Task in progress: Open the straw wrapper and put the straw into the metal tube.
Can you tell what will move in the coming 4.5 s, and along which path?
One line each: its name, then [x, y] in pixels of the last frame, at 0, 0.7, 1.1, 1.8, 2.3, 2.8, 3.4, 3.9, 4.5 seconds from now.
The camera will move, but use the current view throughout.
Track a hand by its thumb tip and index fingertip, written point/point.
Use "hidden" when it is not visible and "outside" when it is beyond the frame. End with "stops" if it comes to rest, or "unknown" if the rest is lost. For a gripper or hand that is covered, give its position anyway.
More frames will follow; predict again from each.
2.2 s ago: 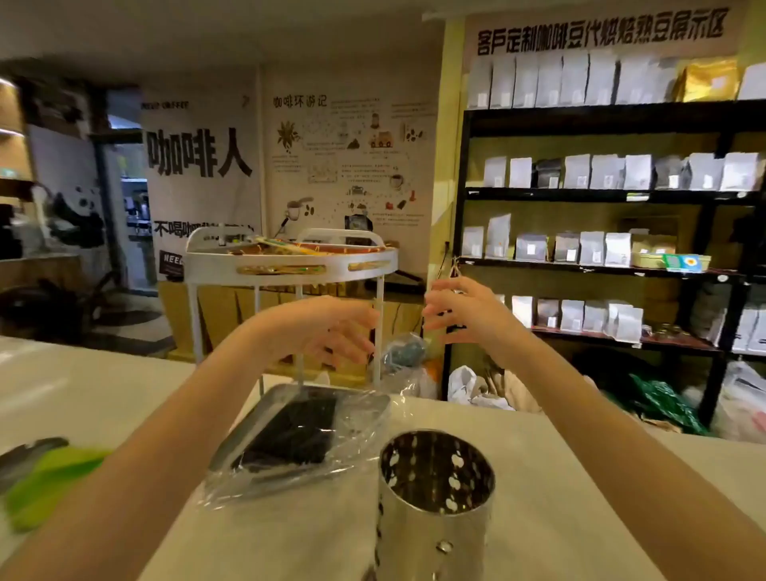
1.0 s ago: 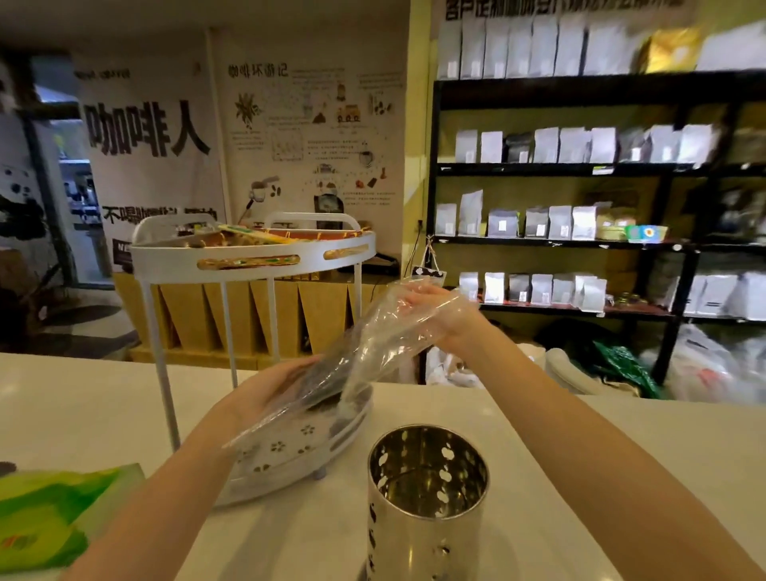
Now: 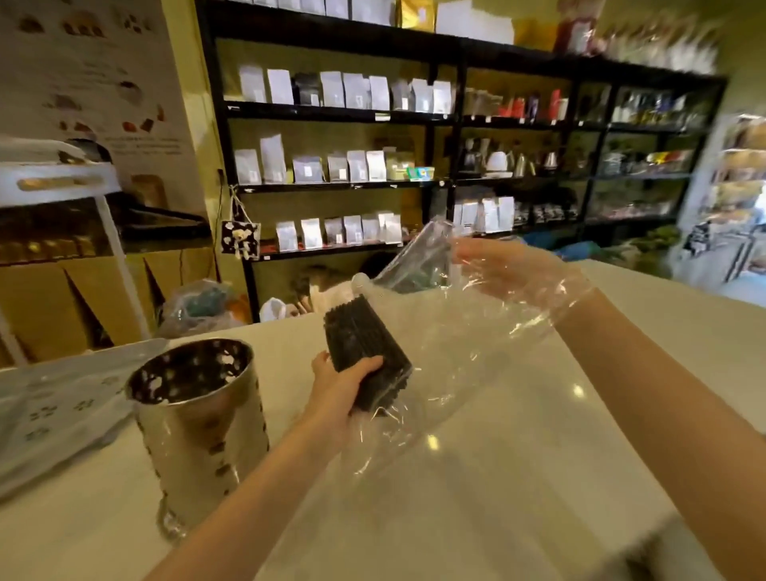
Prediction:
clear plastic wrapper bag: [443, 335] [429, 443] [437, 444] [440, 445] [448, 447] [454, 446] [465, 484] [457, 486] [464, 405]
bundle of black straws: [367, 351] [374, 425] [371, 430] [383, 434] [396, 448] [406, 451] [415, 454] [390, 432] [400, 392]
left hand: [383, 359]/[348, 349] [372, 422]/[337, 397] [367, 437]/[380, 417] [387, 463]/[381, 424] [475, 549]/[499, 484] [495, 520]/[500, 463] [490, 503]/[500, 461] [370, 440]/[342, 405] [361, 397]/[359, 404]
right hand: [452, 245]/[446, 245] [456, 390]/[454, 363] [365, 528]/[350, 494] [383, 521]/[374, 524] outside/[430, 555] [538, 502]/[522, 507] [543, 495]/[531, 504] [481, 387]/[499, 391] [424, 283]/[433, 299]

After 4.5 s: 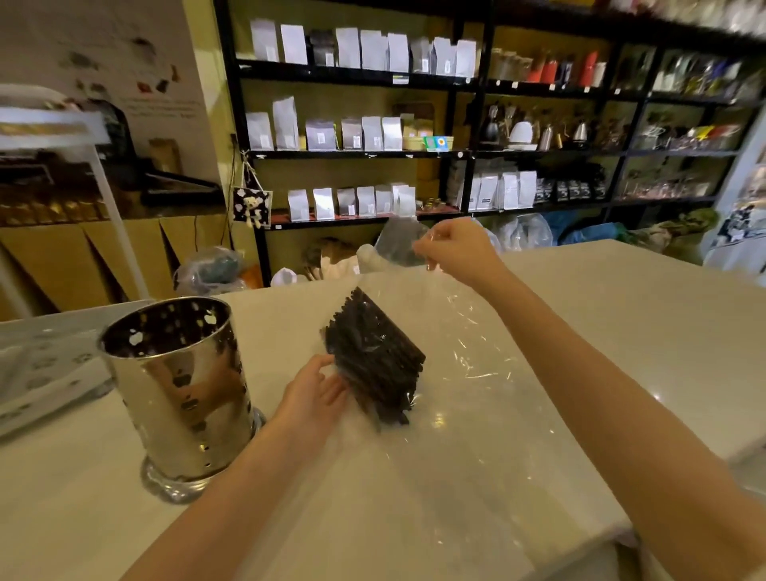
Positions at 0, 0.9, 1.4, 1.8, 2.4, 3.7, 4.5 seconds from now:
clear plastic wrapper bag: [443, 371] [277, 167] [195, 150] [189, 150] [126, 115] [110, 102] outside
bundle of black straws: [373, 353] [244, 220] [147, 150] [136, 130] [90, 115] [137, 239] [182, 307]
left hand: [343, 359]/[344, 367] [229, 200]/[266, 211] [163, 169]/[168, 171] [164, 173]/[153, 164] [138, 185]/[95, 148] [145, 206]/[97, 154] [109, 99]/[33, 3]
right hand: [415, 245]/[422, 263] outside/[316, 6] [275, 19]/[273, 43] [268, 31]/[262, 42] [280, 57]/[275, 67] [320, 91]/[316, 99] [345, 25]/[332, 31]

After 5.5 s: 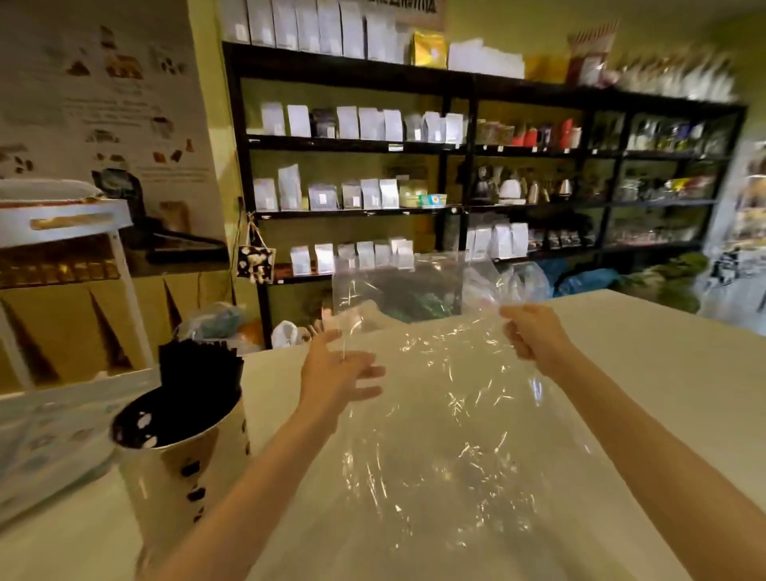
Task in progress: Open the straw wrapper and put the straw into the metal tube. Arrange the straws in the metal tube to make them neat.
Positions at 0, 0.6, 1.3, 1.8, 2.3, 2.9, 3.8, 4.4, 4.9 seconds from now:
clear plastic wrapper bag: [443, 401] [415, 515] [329, 502] stops
bundle of black straws: [194, 389] [194, 389] [200, 397] [186, 393] [159, 415] [141, 427] [130, 432] stops
single black straw: hidden hidden hidden hidden hidden hidden [204, 269] [56, 308] hidden
left hand: [376, 357]/[347, 329] [341, 473]/[335, 461] [235, 343]/[217, 292] [196, 358]/[215, 371] [197, 427]/[199, 370] [195, 440]/[192, 368] [185, 373]/[189, 352] outside [138, 371]/[146, 340]
right hand: [501, 313]/[505, 319] [470, 417]/[471, 397] [215, 393]/[215, 356] [155, 395]/[146, 381] [154, 459]/[137, 391] [183, 422]/[167, 374] [225, 163]/[208, 151] [204, 367]/[192, 373] [193, 414]/[181, 381]

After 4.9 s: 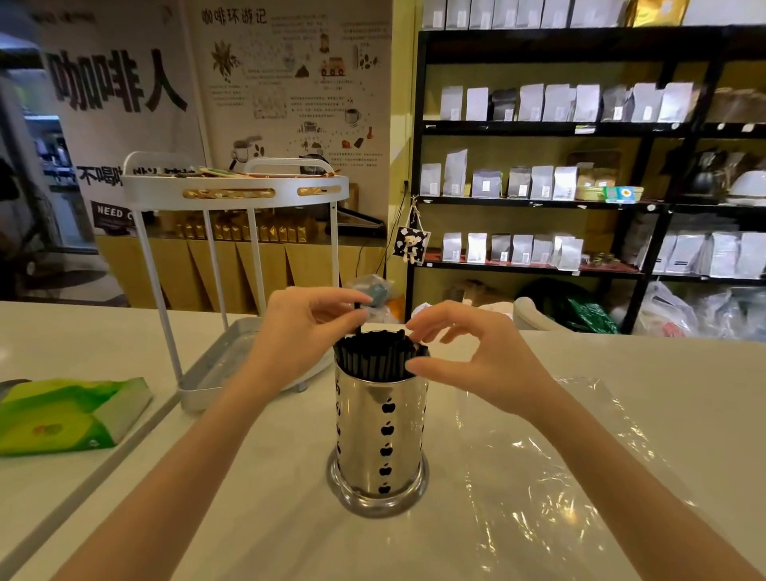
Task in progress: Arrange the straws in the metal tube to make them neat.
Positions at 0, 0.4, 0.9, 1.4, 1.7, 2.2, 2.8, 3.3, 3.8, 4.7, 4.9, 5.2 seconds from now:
single black straw: hidden hidden hidden [405, 253] [426, 219] [339, 269] hidden hidden hidden hidden hidden hidden
single black straw: hidden hidden hidden hidden hidden hidden hidden hidden [429, 244] [335, 273] [343, 311] [366, 328]
left hand: [364, 313]/[373, 289] [362, 326]/[374, 314] [370, 324]/[381, 317] [387, 345]/[393, 313] [340, 291]/[350, 275] [287, 178]/[273, 153] [390, 324]/[393, 313] [382, 314]/[394, 323] [403, 333]/[414, 306] [279, 187]/[264, 162] [334, 249]/[323, 222] [373, 309]/[374, 293]
right hand: [404, 359]/[401, 328] [384, 369]/[380, 326] [377, 361]/[374, 349] [425, 152]/[422, 148] [517, 136]/[507, 135] [404, 291]/[385, 333] [394, 365]/[385, 330] [395, 355]/[386, 343] [451, 140]/[448, 128] [409, 322]/[394, 324] [427, 311]/[407, 317] [415, 362]/[400, 330]

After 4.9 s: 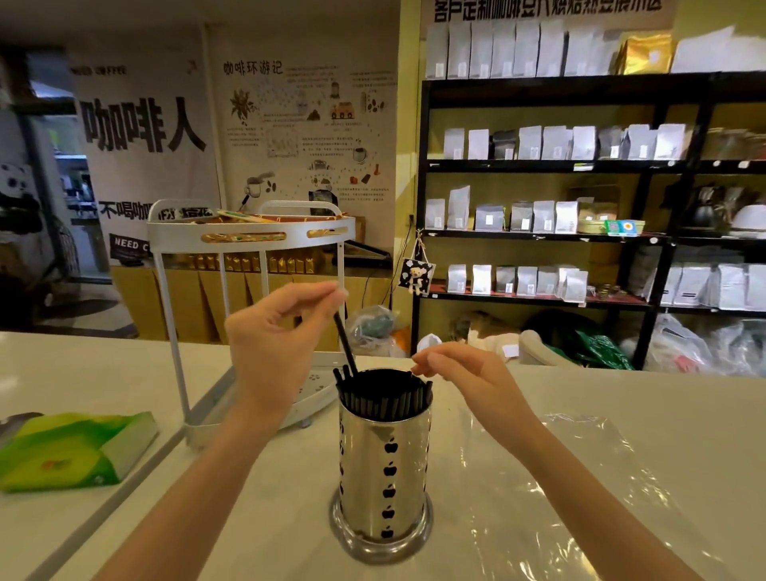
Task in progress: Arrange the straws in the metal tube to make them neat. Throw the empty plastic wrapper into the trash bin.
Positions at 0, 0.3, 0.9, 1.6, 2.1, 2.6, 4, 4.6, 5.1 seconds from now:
clear plastic wrapper bag: [569, 503] [569, 503] [569, 503] [569, 503] [569, 503] [569, 503] [569, 503] [617, 568] outside
single black straw: [348, 353] [370, 369] hidden hidden hidden hidden hidden hidden hidden
single black straw: hidden hidden hidden hidden [437, 303] [390, 260] hidden hidden hidden
left hand: [341, 294]/[331, 270] [377, 350]/[378, 334] [381, 367]/[391, 361] [380, 371]/[402, 368] [414, 389]/[419, 346] [291, 271]/[289, 249] [498, 397]/[494, 359] [533, 525]/[491, 476] [541, 505]/[504, 442]
right hand: [429, 351]/[410, 357] [418, 403]/[403, 370] [414, 399]/[410, 385] [413, 388]/[402, 376] [462, 217]/[462, 212] [488, 259]/[478, 247] [520, 393]/[500, 378] [673, 537]/[707, 551] [715, 552]/[725, 510]

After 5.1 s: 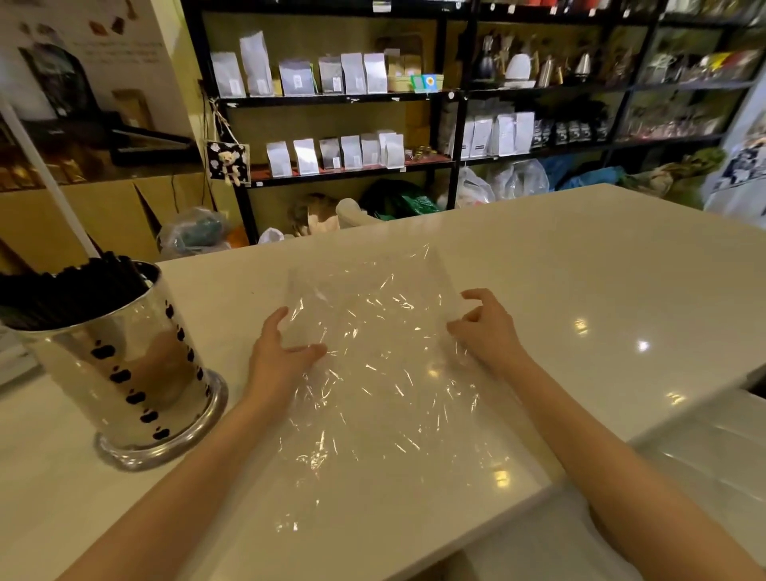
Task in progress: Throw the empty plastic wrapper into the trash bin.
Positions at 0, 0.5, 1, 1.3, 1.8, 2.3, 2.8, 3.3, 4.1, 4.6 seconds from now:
clear plastic wrapper bag: [383, 371] [404, 310] [410, 273] [384, 250] [414, 255] [407, 294] [404, 356] outside outside outside
left hand: [326, 344]/[291, 302] [325, 253]/[324, 245] [318, 230]/[312, 214] [337, 212]/[312, 168] [342, 236]/[363, 236] [344, 257]/[332, 220] [326, 321]/[325, 314] outside outside outside
right hand: [452, 328]/[461, 298] [502, 244]/[497, 227] [513, 250]/[507, 243] [424, 246]/[418, 241] [467, 230]/[460, 225] [484, 252]/[472, 231] [473, 296]/[474, 296] outside outside outside

